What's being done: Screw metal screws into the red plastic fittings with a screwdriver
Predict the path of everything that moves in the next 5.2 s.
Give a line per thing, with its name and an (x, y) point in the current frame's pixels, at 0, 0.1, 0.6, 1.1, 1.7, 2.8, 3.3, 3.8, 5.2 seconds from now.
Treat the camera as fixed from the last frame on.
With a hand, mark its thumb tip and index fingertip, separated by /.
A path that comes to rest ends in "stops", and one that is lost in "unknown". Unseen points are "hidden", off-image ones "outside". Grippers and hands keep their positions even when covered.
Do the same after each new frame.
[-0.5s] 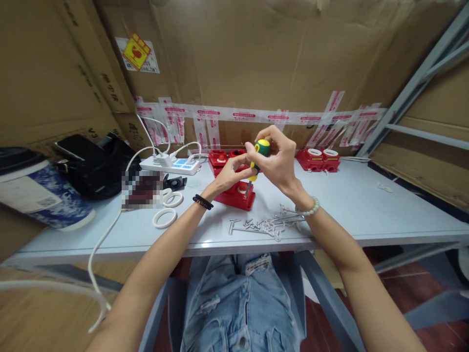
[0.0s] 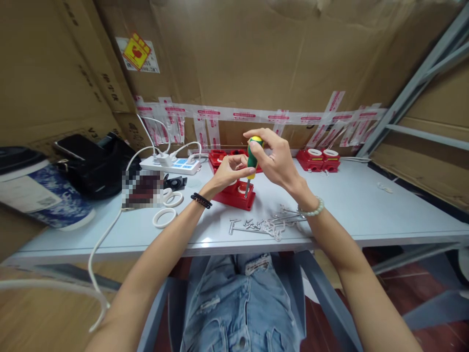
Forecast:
left hand: (258, 171)/(243, 171) (257, 171)/(246, 173) (255, 171)/(247, 172) (255, 170)/(249, 170) (256, 175)/(253, 164) (256, 172)/(243, 170) (256, 172)/(243, 168) (257, 174)/(247, 170) (255, 174)/(241, 171)
right hand: (251, 142)/(243, 140) (249, 145)/(240, 139) (248, 147)/(237, 136) (247, 148)/(240, 138) (237, 150)/(244, 143) (245, 150)/(247, 141) (245, 150)/(243, 139) (241, 150)/(247, 146) (251, 158)/(241, 142)

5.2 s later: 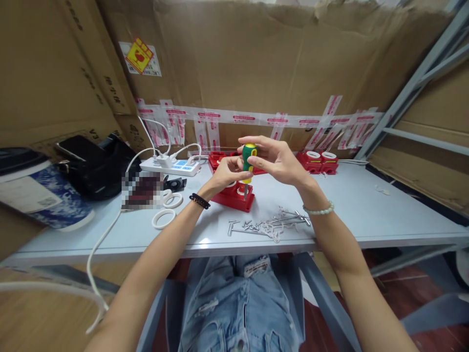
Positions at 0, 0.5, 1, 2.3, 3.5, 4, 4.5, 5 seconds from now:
green and yellow screwdriver: (248, 166) (252, 166) (252, 166) (301, 154) (289, 175) (282, 168) (279, 166) (298, 159)
metal T-pin with white string: hidden hidden hidden (306, 221) (302, 213) (302, 218) (281, 196) (279, 196)
left hand: (255, 176)/(241, 173) (254, 176)/(252, 171) (253, 173)/(249, 173) (234, 182)/(224, 179) (265, 185)/(267, 172) (256, 161)/(251, 173) (248, 159)/(243, 172) (257, 176)/(249, 186)
right hand: (250, 161)/(240, 145) (241, 152)/(251, 149) (245, 162)/(247, 152) (293, 137)/(302, 137) (283, 176)/(280, 177) (281, 170)/(281, 171) (276, 170)/(271, 162) (312, 130)/(311, 140)

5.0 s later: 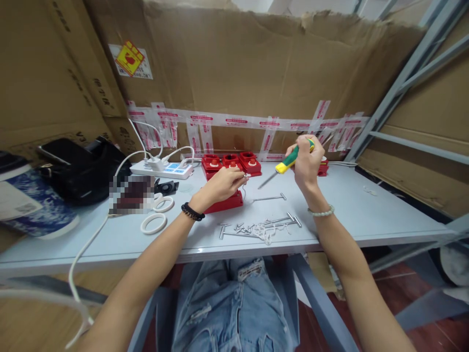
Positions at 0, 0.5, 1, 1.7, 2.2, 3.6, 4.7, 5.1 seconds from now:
green and yellow screwdriver: (287, 161) (282, 160) (280, 163) (276, 168) (287, 157) (278, 163) (271, 165) (270, 165)
red plastic fitting with white ring: (224, 201) (224, 201) (224, 201) (224, 201) (221, 199) (223, 180) (218, 178) (217, 178)
left hand: (248, 178)/(241, 188) (248, 181)/(241, 190) (247, 181)/(239, 191) (247, 183)/(239, 187) (235, 203)/(233, 183) (227, 191)/(227, 165) stops
right hand: (300, 134)/(299, 142) (298, 138)/(300, 145) (296, 142)/(298, 147) (285, 155)/(292, 159) (300, 138)/(302, 144) (287, 144)/(293, 150) (272, 155)/(280, 155) (274, 156)/(278, 161)

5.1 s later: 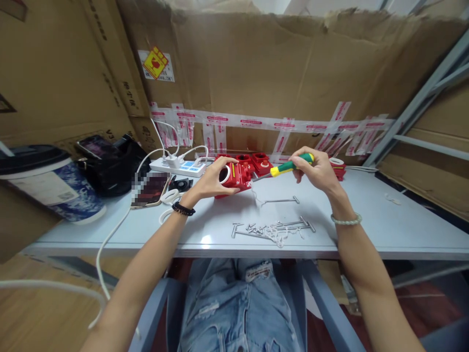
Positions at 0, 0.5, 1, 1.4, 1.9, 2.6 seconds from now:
right hand: (291, 158)/(293, 163) (288, 159)/(294, 165) (283, 168)/(288, 169) (283, 176)/(289, 165) (283, 166)/(289, 168) (291, 158)/(298, 173)

